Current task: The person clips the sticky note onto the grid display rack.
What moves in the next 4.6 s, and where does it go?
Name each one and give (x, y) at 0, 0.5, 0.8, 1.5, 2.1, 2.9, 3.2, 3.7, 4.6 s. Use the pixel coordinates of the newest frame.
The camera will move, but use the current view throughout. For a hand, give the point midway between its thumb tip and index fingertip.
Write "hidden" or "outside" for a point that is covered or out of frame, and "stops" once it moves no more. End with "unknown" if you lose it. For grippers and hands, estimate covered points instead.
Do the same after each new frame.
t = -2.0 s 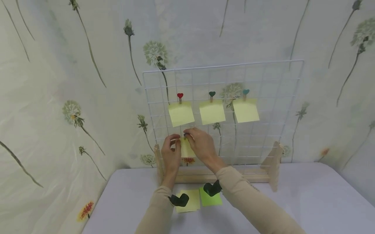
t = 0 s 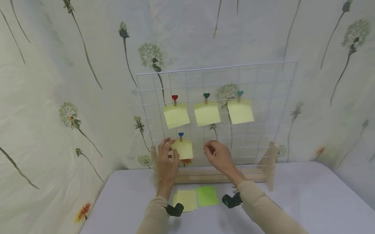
left hand: (183, 144) (181, 149) (180, 151) (184, 155) (191, 163) (200, 170) (204, 174) (206, 176) (208, 182)
right hand: (211, 147) (218, 149) (220, 150) (226, 155) (234, 163) (241, 167) (246, 170) (250, 175) (253, 179)

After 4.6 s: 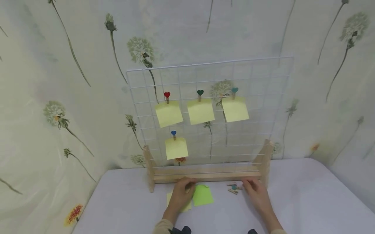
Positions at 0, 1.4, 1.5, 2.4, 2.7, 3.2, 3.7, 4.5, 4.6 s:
green sticky note: (203, 195) (202, 195) (201, 194) (201, 190) (200, 187) (199, 185) stops
left hand: (203, 181) (204, 184) (204, 184) (201, 177) (199, 175) stops
right hand: (248, 178) (243, 181) (243, 181) (244, 183) (244, 183) (243, 185) (244, 182) stops

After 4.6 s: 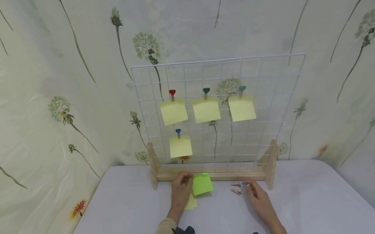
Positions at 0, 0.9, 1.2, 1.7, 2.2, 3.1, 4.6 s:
green sticky note: (202, 184) (203, 183) (207, 184) (210, 179) (214, 168) (219, 160) (212, 149)
teal heart clothespin: (246, 185) (247, 183) (244, 182) (242, 178) (238, 168) (235, 161) (227, 153)
left hand: (200, 174) (205, 173) (207, 173) (210, 167) (214, 157) (218, 150) (211, 139)
right hand: (249, 181) (251, 180) (252, 177) (250, 174) (247, 167) (245, 159) (236, 151)

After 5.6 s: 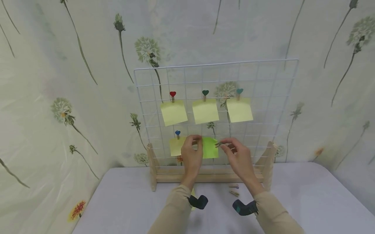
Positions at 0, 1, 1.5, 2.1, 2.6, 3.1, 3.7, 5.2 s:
teal heart clothespin: (218, 144) (213, 134) (210, 134) (208, 134) stops
right hand: (227, 142) (220, 134) (216, 132) (213, 131) (212, 132) (211, 132) (211, 132) (226, 141)

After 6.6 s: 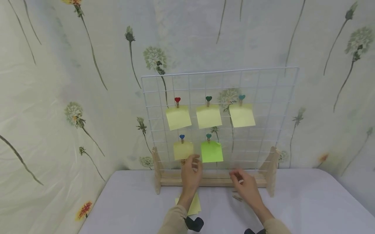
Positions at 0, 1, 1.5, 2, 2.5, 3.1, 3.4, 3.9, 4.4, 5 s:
yellow sticky note: (193, 203) (193, 203) (193, 203) (193, 203) (193, 203) (193, 203) (188, 201) (188, 202) (187, 201) (184, 194)
left hand: (206, 157) (201, 172) (197, 175) (190, 180) (185, 184) (184, 185) (188, 190) (191, 190) (190, 190) (185, 183)
right hand: (236, 173) (244, 184) (245, 187) (250, 188) (250, 192) stops

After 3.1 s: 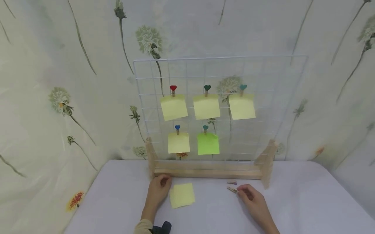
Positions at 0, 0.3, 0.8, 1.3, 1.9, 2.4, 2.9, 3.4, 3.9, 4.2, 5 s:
yellow sticky note: (184, 194) (183, 195) (183, 196) (182, 195) (178, 188) (174, 180) (176, 181) (174, 181) (174, 182) stops
left hand: (179, 177) (183, 182) (186, 182) (185, 182) (179, 175) (173, 171) stops

